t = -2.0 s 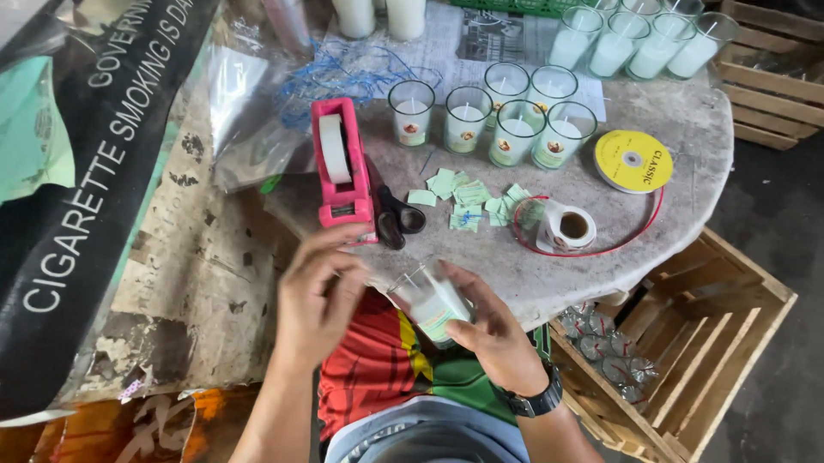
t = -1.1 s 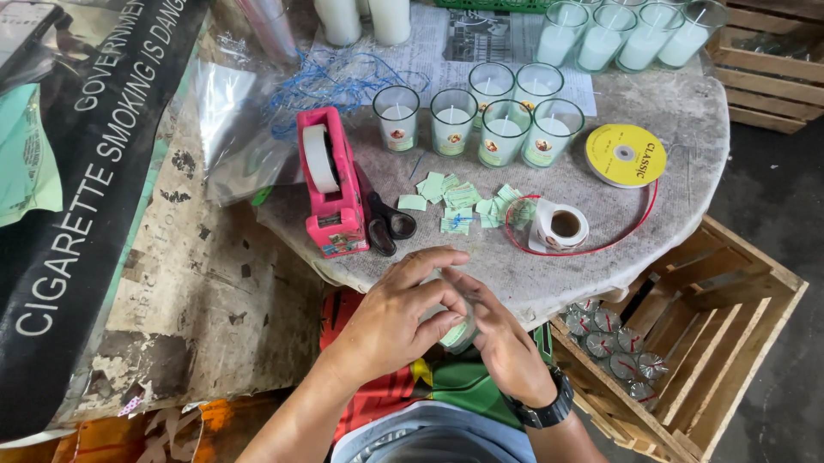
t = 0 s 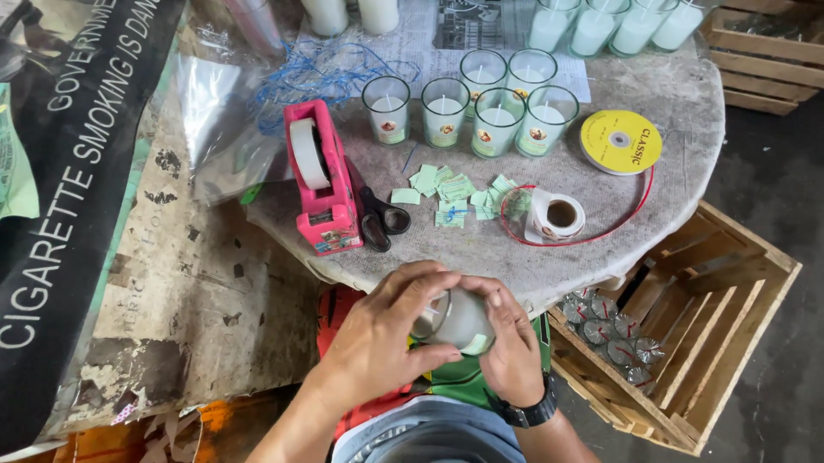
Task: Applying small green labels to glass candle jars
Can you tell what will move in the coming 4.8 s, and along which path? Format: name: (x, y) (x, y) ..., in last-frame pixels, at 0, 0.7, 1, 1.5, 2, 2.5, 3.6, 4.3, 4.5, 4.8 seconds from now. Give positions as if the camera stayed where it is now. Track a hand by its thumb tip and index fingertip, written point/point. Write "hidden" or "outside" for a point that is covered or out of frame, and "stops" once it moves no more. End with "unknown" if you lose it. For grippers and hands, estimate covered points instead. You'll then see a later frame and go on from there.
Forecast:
glass candle jar: (453, 322) (464, 230) (448, 221) (448, 221) (448, 221) (448, 221) (459, 238) (469, 270) stops
white roll of stickers: (556, 217) (554, 209) (547, 227) (543, 232) (580, 206) (568, 213) stops
round picture sticker: hidden hidden hidden hidden (474, 256) (505, 338) (428, 266) (474, 272) stops
left hand: (459, 351)/(451, 275) (506, 261)/(492, 212) (551, 249)/(545, 229) (546, 262)/(536, 245) (475, 253)/(475, 243) (500, 343)/(494, 280) (407, 266)/(408, 277) (457, 278)/(455, 279) stops
right hand: (492, 301)/(460, 286) (559, 234)/(560, 219) (557, 259)/(554, 245) (553, 268)/(552, 257) (572, 225)/(581, 222) (525, 307)/(489, 320) (452, 266)/(470, 206) (496, 269)/(488, 228) (504, 266)/(486, 226) (484, 276)/(489, 224)

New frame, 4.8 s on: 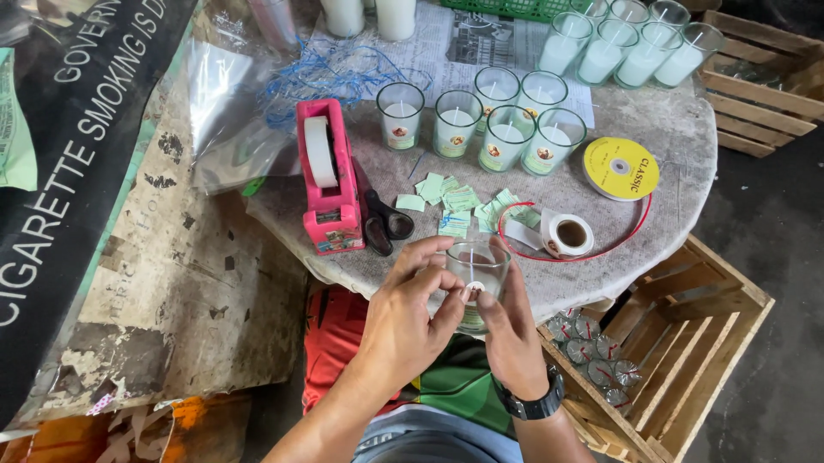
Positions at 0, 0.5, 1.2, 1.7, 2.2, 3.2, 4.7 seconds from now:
glass candle jar: (475, 286) (476, 282) (539, 140) (451, 36) (449, 80) (456, 78) (456, 78)
glass candle jar: (564, 45) (564, 45) (564, 45) (564, 45) (564, 45) (564, 45) (497, 242)
round picture sticker: (474, 292) hidden hidden (450, 55) (452, 103) (447, 103) hidden
left hand: (459, 292)/(457, 291) (473, 292)/(438, 285) (431, 277)/(423, 276) (433, 281)/(432, 262) (431, 273)/(433, 263) (460, 284)/(448, 276) (420, 202)/(427, 196)
right hand: (487, 293)/(494, 242) (484, 299)/(501, 239) (519, 148)/(571, 64) (443, 56)/outside (450, 77)/(447, 44) (575, 60)/(578, 22) (508, 270)/(518, 255)

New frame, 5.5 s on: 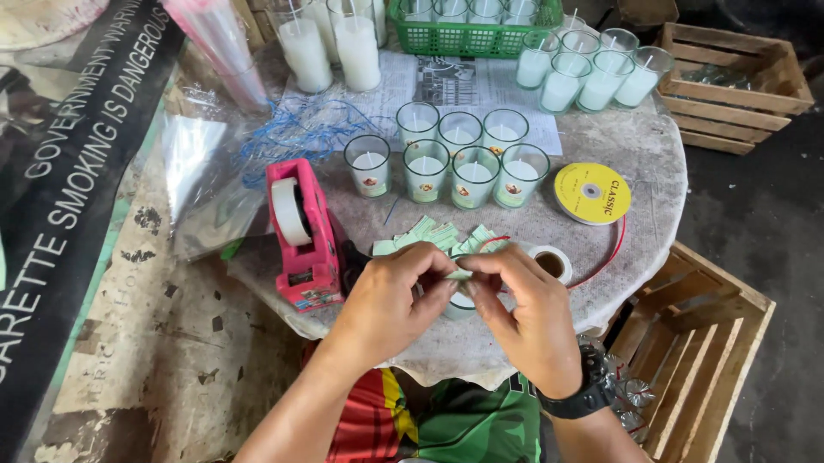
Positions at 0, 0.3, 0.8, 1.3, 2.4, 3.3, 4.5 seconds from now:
glass candle jar: (462, 288) (462, 288) (464, 282) (459, 310) (450, 315) (451, 325) (350, 303)
small green paper label: (460, 274) (483, 288) (424, 308) (442, 328) (449, 333) (455, 343) (348, 313)
left hand: (450, 286)/(444, 280) (473, 316)/(455, 293) (406, 315)/(403, 325) (426, 331)/(417, 346) (441, 338)/(417, 349) (444, 348)/(410, 345) (292, 305)/(294, 306)
right hand: (472, 284)/(463, 268) (489, 294)/(488, 288) (461, 319)/(486, 260) (447, 327)/(435, 298) (450, 346)/(465, 269) (452, 354)/(457, 278) (349, 325)/(350, 277)

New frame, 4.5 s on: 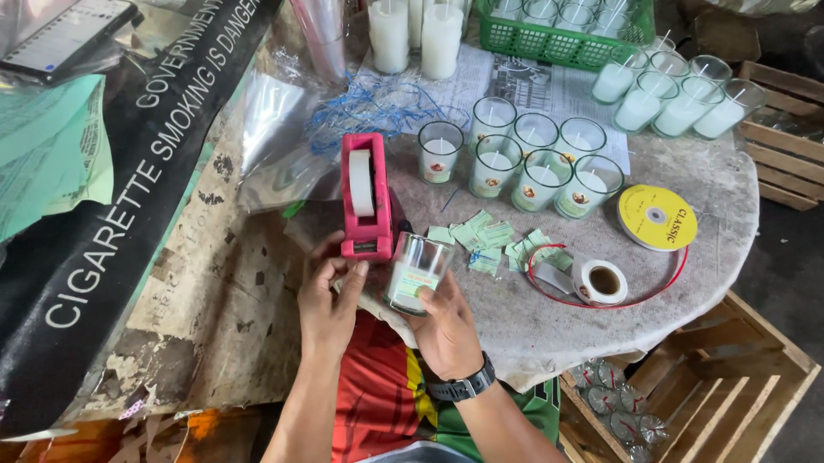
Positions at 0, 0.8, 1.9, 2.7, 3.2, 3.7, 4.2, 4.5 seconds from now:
glass candle jar: (418, 274) (452, 327) (506, 343) (501, 317) (409, 290) (415, 301) (453, 336) (483, 373)
small green paper label: (416, 283) (453, 339) (511, 353) (499, 327) (404, 296) (422, 310) (465, 352) (474, 371)
left hand: (361, 267)/(361, 268) (421, 360)/(407, 365) (454, 327)/(421, 313) (494, 404)/(474, 305) (357, 228)/(356, 233) (364, 271)/(353, 276) (442, 352)/(435, 355) (488, 352)/(482, 352)
right hand: (419, 293)/(420, 250) (455, 347)/(465, 277) (524, 362)/(490, 289) (503, 342)/(532, 270) (410, 304)/(417, 262) (426, 316)/(434, 270) (478, 342)/(463, 291) (490, 347)/(474, 303)

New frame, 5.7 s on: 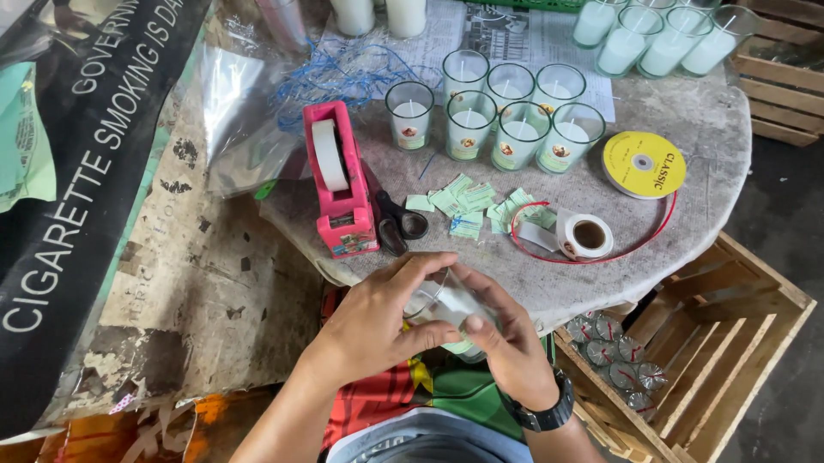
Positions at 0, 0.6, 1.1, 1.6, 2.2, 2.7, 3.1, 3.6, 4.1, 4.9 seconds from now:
glass candle jar: (451, 313) (485, 292) (480, 238) (480, 238) (480, 238) (480, 238) (480, 238) (480, 238) (477, 265) (478, 281)
white roll of stickers: (585, 237) (585, 237) (592, 228) (586, 256) (580, 267) (579, 228) stops
small green paper label: (458, 345) (498, 314) hidden hidden hidden hidden hidden hidden hidden (478, 304)
round picture sticker: hidden hidden hidden hidden (569, 294) (484, 305) (501, 325) (490, 284) (430, 278) (479, 280)
left hand: (459, 333)/(453, 257) (494, 340)/(507, 270) (546, 282)/(534, 252) (587, 285)/(575, 258) (551, 265)/(540, 261) (463, 301)/(479, 264) (500, 325)/(490, 261) (478, 281)/(472, 283) (419, 278)/(415, 279) (462, 272)/(466, 272)
right hand: (470, 321)/(454, 269) (573, 279)/(561, 244) (591, 250)/(599, 239) (584, 286)/(589, 279) (573, 295)/(593, 287) (568, 246)/(605, 206) (515, 323)/(508, 327) (510, 291)/(498, 289) (473, 294)/(501, 235) (509, 285)/(500, 243)

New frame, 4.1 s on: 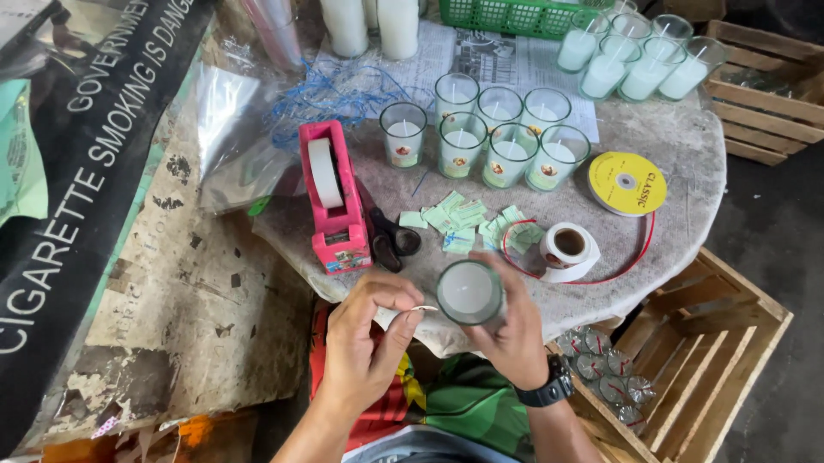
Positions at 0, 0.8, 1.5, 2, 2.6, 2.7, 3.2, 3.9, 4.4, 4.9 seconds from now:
glass candle jar: (470, 293) (472, 311) (473, 310) (473, 315) (487, 285) (497, 273) (503, 30) (498, 57) (494, 76) (494, 76)
glass candle jar: (608, 68) (608, 68) (608, 68) (608, 68) (608, 68) (608, 68) (608, 68) (605, 74) (643, 110) (505, 258)
round picture sticker: (424, 309) (472, 308) (478, 312) (480, 314) hidden hidden hidden hidden hidden hidden
left hand: (413, 309)/(409, 310) (455, 301)/(459, 300) (458, 307)/(459, 304) (473, 311)/(441, 284) (508, 316)/(500, 238) (518, 303)/(519, 229) (518, 43)/outside (514, 96)/(506, 72) (456, 209)/(463, 207) (440, 185)/(452, 185)
right hand: (465, 319)/(492, 261) (501, 312)/(492, 269) (482, 314)/(493, 267) (491, 320)/(492, 267) (497, 310)/(504, 249) (504, 306)/(527, 238) (632, 250)/(642, 217) (610, 74)/(627, 73) (680, 128)/(694, 124) (516, 284)/(525, 272)

